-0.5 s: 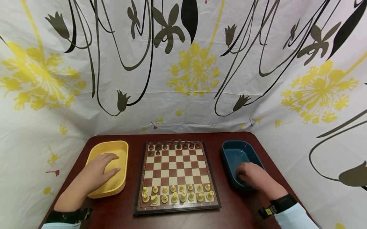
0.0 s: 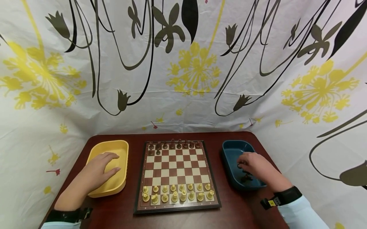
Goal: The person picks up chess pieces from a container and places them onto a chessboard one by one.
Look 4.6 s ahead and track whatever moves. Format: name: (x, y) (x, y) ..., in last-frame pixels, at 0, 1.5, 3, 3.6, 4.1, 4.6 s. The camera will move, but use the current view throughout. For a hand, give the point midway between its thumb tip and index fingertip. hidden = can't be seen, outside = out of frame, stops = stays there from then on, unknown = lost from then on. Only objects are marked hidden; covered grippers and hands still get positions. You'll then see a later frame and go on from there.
dark chess pawn: (239, 166) (190, 143) (164, 151) stops
right hand: (240, 168) (191, 144) (164, 151) (164, 153) (166, 150) (192, 147)

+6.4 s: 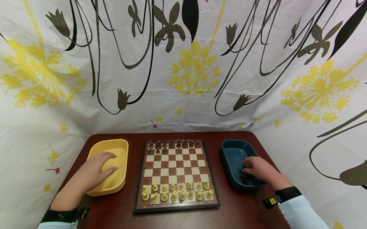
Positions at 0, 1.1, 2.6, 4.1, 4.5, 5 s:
dark chess pawn: hidden (241, 176) (228, 153) (171, 139) (170, 145) (171, 150)
right hand: (245, 170) (243, 179) (230, 155) (171, 142) (172, 146) (171, 151)

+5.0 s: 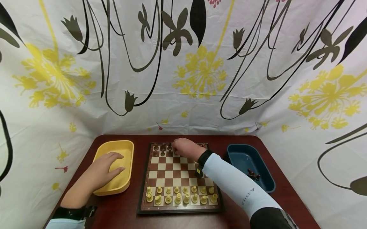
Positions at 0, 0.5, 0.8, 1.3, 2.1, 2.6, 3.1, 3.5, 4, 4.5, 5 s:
dark chess pawn: hidden hidden hidden hidden hidden hidden hidden hidden (249, 171) (247, 170) (239, 163)
right hand: (176, 153) (177, 154) (177, 154) (178, 152) (227, 158) (242, 162) (249, 167) (254, 177) (254, 180) (251, 174) (241, 167)

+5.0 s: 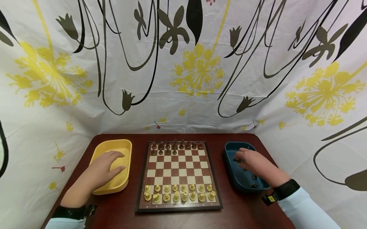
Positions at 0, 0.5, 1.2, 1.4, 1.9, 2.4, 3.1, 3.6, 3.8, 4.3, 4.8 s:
dark chess pawn: (237, 160) (221, 159) (189, 160) (184, 161) (181, 161) (177, 158) (183, 150) stops
left hand: (126, 163) (138, 159) (178, 164) (181, 165) (181, 164) (181, 162) (186, 150) (186, 152) (186, 152) (185, 152) (180, 150)
right hand: (238, 165) (221, 163) (191, 166) (186, 166) (182, 167) (190, 166) (205, 166) (208, 168) (209, 168) stops

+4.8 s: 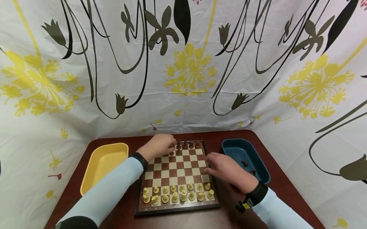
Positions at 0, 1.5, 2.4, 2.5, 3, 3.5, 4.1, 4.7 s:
dark chess pawn: hidden hidden hidden hidden (252, 168) (251, 168) (248, 162) (236, 155)
left hand: (176, 150) (116, 176) (114, 178) (114, 179) (113, 179) (112, 179) (111, 177) (113, 175)
right hand: (207, 168) (249, 161) (256, 172) (256, 173) (255, 172) (254, 170) (252, 164) (237, 157)

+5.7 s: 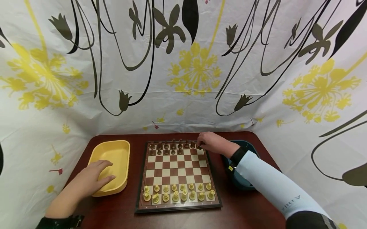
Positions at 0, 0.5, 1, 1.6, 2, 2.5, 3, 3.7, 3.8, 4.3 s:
dark chess pawn: (199, 146) (188, 145) (186, 148) stops
right hand: (201, 148) (191, 146) (187, 149) (186, 152) (186, 152) (200, 152) (233, 158) (248, 163) stops

